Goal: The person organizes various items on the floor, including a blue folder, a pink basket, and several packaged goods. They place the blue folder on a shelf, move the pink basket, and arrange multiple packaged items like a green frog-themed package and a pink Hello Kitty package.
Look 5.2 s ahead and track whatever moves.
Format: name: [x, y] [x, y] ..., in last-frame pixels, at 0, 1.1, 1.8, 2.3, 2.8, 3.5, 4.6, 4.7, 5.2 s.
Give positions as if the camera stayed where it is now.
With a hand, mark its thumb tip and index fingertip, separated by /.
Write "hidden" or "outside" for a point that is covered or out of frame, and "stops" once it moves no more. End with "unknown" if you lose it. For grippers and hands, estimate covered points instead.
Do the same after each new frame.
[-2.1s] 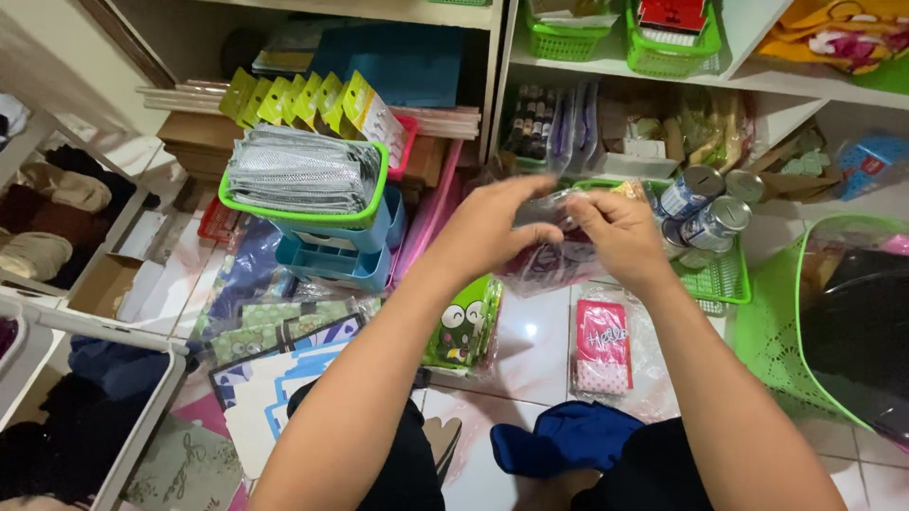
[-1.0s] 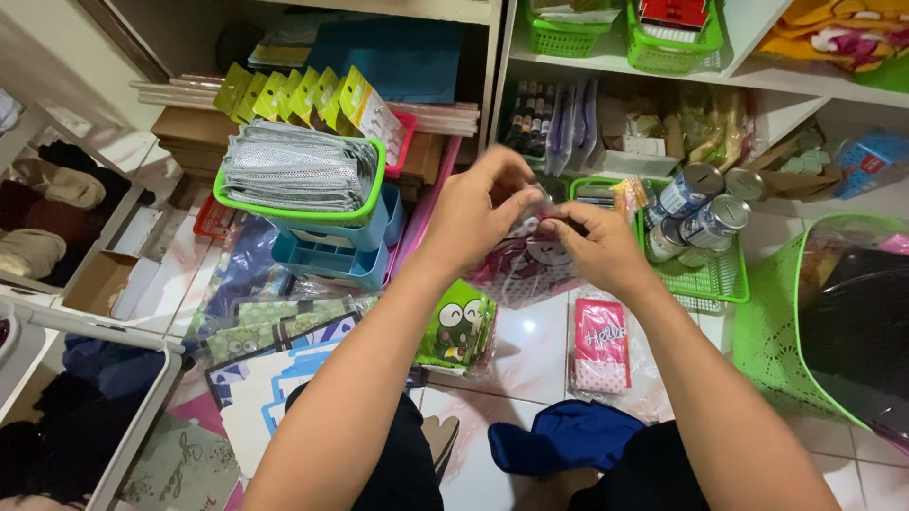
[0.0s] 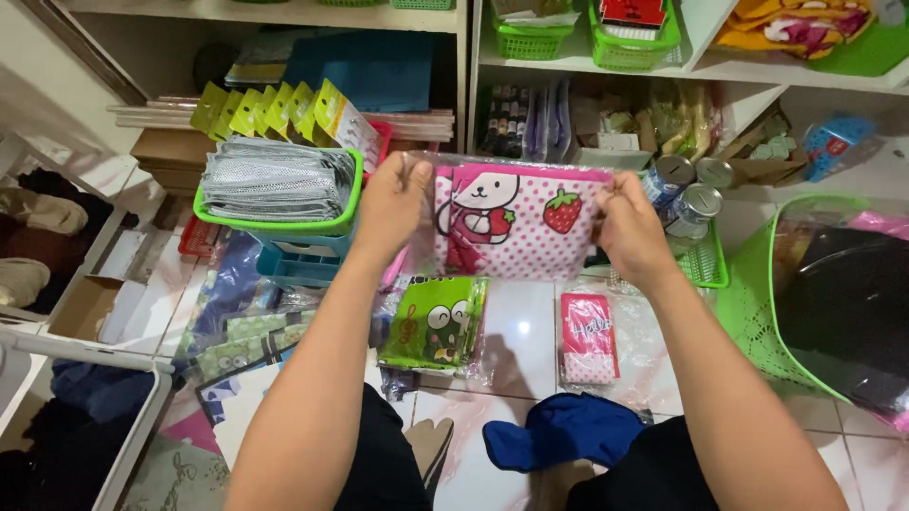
pink polka-dot strawberry cat package: [514, 220] [563, 240] [533, 320] [529, 311] [514, 321] [508, 364] stops
pink package with Hello lettering: [587, 338] [587, 338] [587, 338] [595, 331] [580, 333] [484, 200] [291, 255] [289, 259] [303, 271]
left hand: [426, 163]/[422, 178] [543, 235]/[538, 228] [536, 339]/[511, 306] [543, 357]/[532, 329] [547, 366]/[539, 343] [465, 222]/[459, 202] [267, 235]/[252, 209] [243, 225]/[244, 209] [247, 231]/[255, 216]
right hand: [598, 197]/[597, 190] [625, 230]/[587, 233] [552, 337]/[566, 330] [579, 331]/[587, 327] [551, 361]/[605, 333] [495, 240]/[553, 188] [290, 206]/[284, 182] [292, 214]/[285, 196] [329, 188]/[321, 185]

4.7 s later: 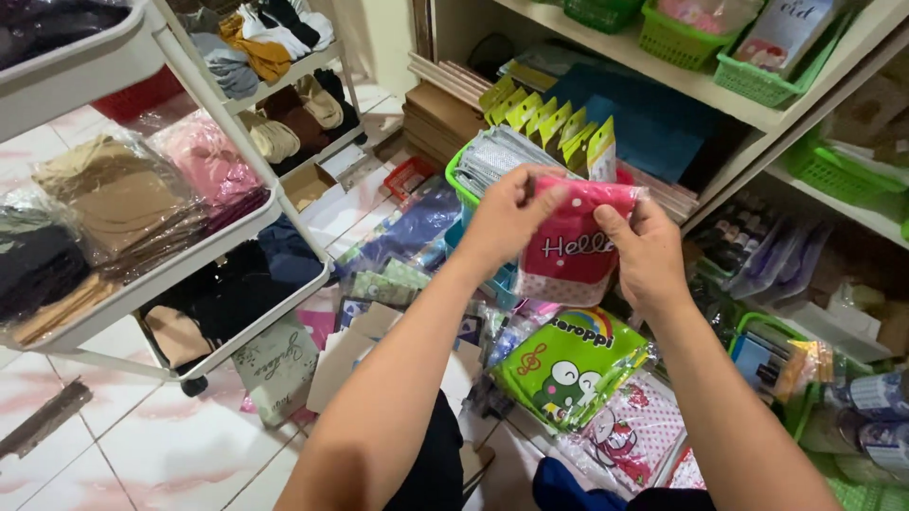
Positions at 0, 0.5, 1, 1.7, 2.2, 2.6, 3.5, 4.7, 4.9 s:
pink package with Hello lettering: [572, 241] [577, 258] [597, 278] [615, 307] [631, 320] [641, 312] [695, 308] [675, 337] [663, 337]
left hand: [566, 199]/[563, 185] [564, 204]/[570, 196] [606, 246]/[604, 229] [639, 252]/[632, 250] [666, 265]/[658, 260] [655, 244]/[652, 248] [621, 241]/[628, 222] [706, 287]/[691, 283] [711, 308]/[708, 292]
right hand: [603, 210]/[600, 193] [650, 208]/[636, 200] [619, 236]/[620, 232] [663, 249]/[663, 251] [690, 261]/[679, 269] [644, 319]/[646, 307] [754, 332]/[766, 315] [708, 339]/[721, 309] [706, 335]/[714, 312]

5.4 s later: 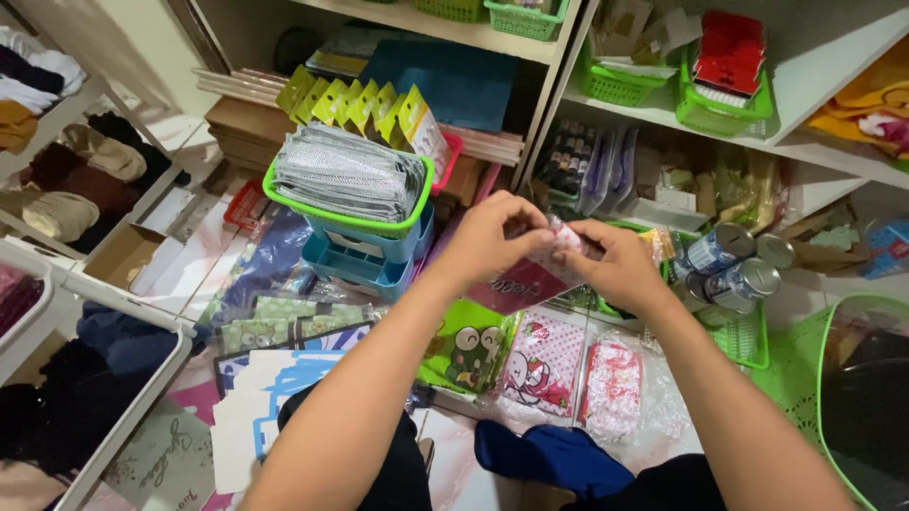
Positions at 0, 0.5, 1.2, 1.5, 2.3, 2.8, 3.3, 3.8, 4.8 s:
pink package with Hello lettering: [525, 273] [517, 289] [520, 295] [517, 300] [597, 315] [551, 336] [545, 337] [536, 359] [536, 359]
red and pink flower-print package: [612, 383] [612, 383] [612, 383] [612, 383] [612, 383] [612, 383] [612, 383] [618, 362] [688, 184]
left hand: [545, 235]/[537, 222] [542, 229]/[531, 219] [543, 213]/[523, 198] [546, 227]/[532, 230] [571, 323]/[560, 295] [555, 365]/[549, 344] [558, 377]/[549, 349] [596, 373]/[586, 382] [650, 291]/[636, 211]
right hand: [560, 258]/[558, 236] [549, 263]/[542, 244] [549, 258]/[545, 243] [549, 263]/[548, 252] [606, 321]/[600, 308] [563, 352]/[576, 340] [580, 367]/[586, 361] [602, 373]/[647, 392] [673, 195]/[669, 178]

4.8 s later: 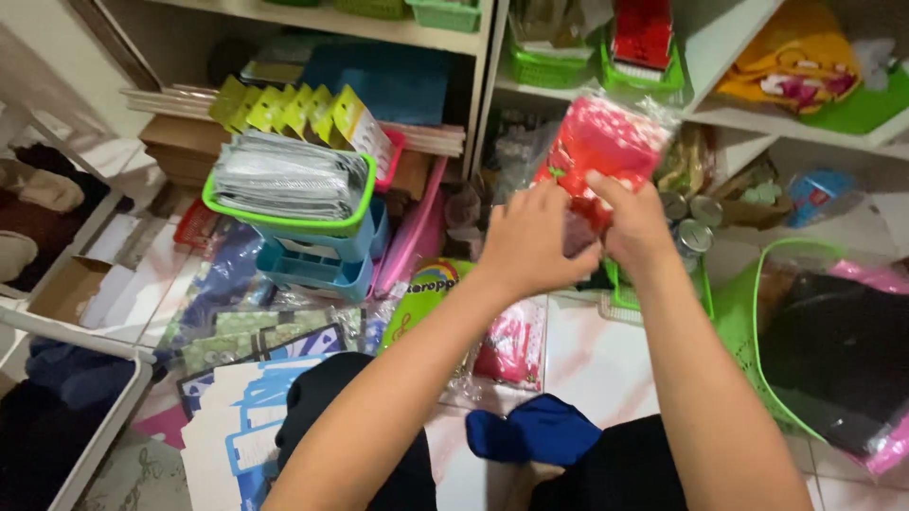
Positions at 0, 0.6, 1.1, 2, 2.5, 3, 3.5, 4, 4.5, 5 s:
red and pink flower-print package: [604, 159] [564, 226] [522, 238] [489, 220] [524, 211] [506, 246] [505, 204] [531, 213] [535, 220] [532, 221]
left hand: [582, 260]/[562, 188] [473, 183]/[483, 183] [434, 162]/[446, 160] [456, 214]/[448, 200] [458, 186]/[478, 183] [473, 259]/[499, 228] [451, 198]/[453, 168] [461, 244]/[472, 207] [458, 210]/[456, 180] [470, 231]/[465, 192]
right hand: [592, 170]/[589, 155] [591, 210]/[569, 178] [544, 191]/[510, 198] [521, 245]/[510, 210] [513, 233]/[505, 208] [533, 281]/[523, 203] [564, 250]/[562, 232] [587, 221]/[590, 199] [610, 200]/[603, 193] [597, 226]/[586, 191]

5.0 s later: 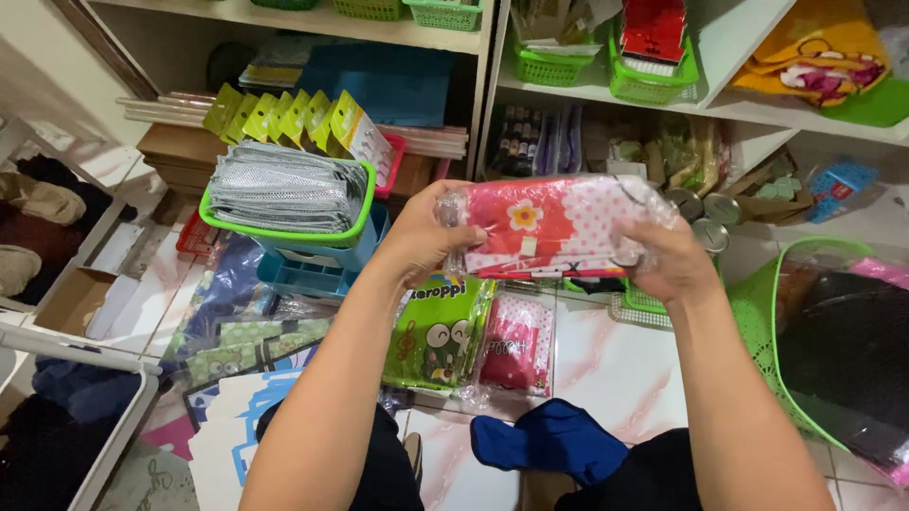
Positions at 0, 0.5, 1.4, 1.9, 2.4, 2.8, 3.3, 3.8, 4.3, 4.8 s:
red and pink flower-print package: [554, 226] [624, 220] [529, 293] [524, 287] [524, 285] [523, 283] [515, 324] stops
green Keroppi frog package: [436, 328] [436, 328] [436, 328] [436, 328] [436, 328] [436, 328] [445, 305] [455, 302] [494, 217] [525, 191]
left hand: [484, 236]/[477, 192] [546, 257]/[528, 237] [533, 343]/[503, 333] [541, 354]/[526, 320] [542, 354]/[521, 316] [547, 349]/[522, 310] [488, 322]/[479, 306] [493, 314]/[481, 296] [424, 195]/[465, 185] [434, 142]/[470, 130]
right hand: [627, 229]/[613, 189] [666, 212]/[664, 155] [533, 290]/[553, 275] [534, 298]/[550, 300] [536, 301]/[538, 328] [529, 307]/[549, 321] [506, 280]/[506, 290] [476, 293]/[478, 288] [461, 251]/[465, 216] [472, 231]/[495, 161]

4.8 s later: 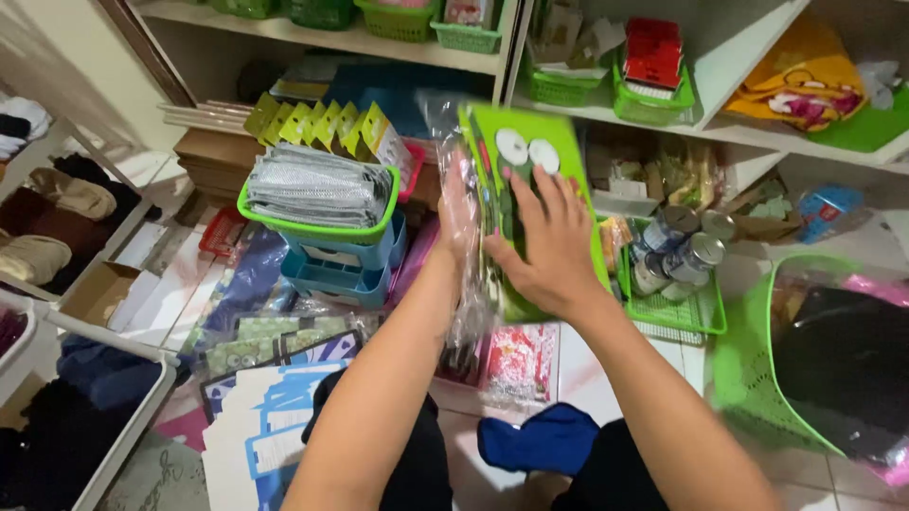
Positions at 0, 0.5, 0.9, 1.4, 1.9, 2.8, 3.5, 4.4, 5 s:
green Keroppi frog package: [535, 210] [542, 228] [551, 231] [549, 237] [524, 266] [490, 241] [534, 282] [504, 280] [506, 272]
left hand: [454, 155]/[489, 146] [409, 147]/[497, 156] [440, 159]/[449, 160] [427, 160]/[433, 168] [529, 222]/[519, 194] [428, 183]/[424, 181] [546, 235]/[545, 226] [529, 233]/[537, 217] [532, 222]/[529, 217]
right hand: [490, 242]/[516, 174] [594, 187]/[587, 170] [600, 196]/[601, 180] [593, 201]/[591, 186] [533, 244]/[528, 234] [573, 257]/[577, 234] [548, 249]/[566, 221] [546, 236]/[545, 232] [542, 238]/[539, 234]

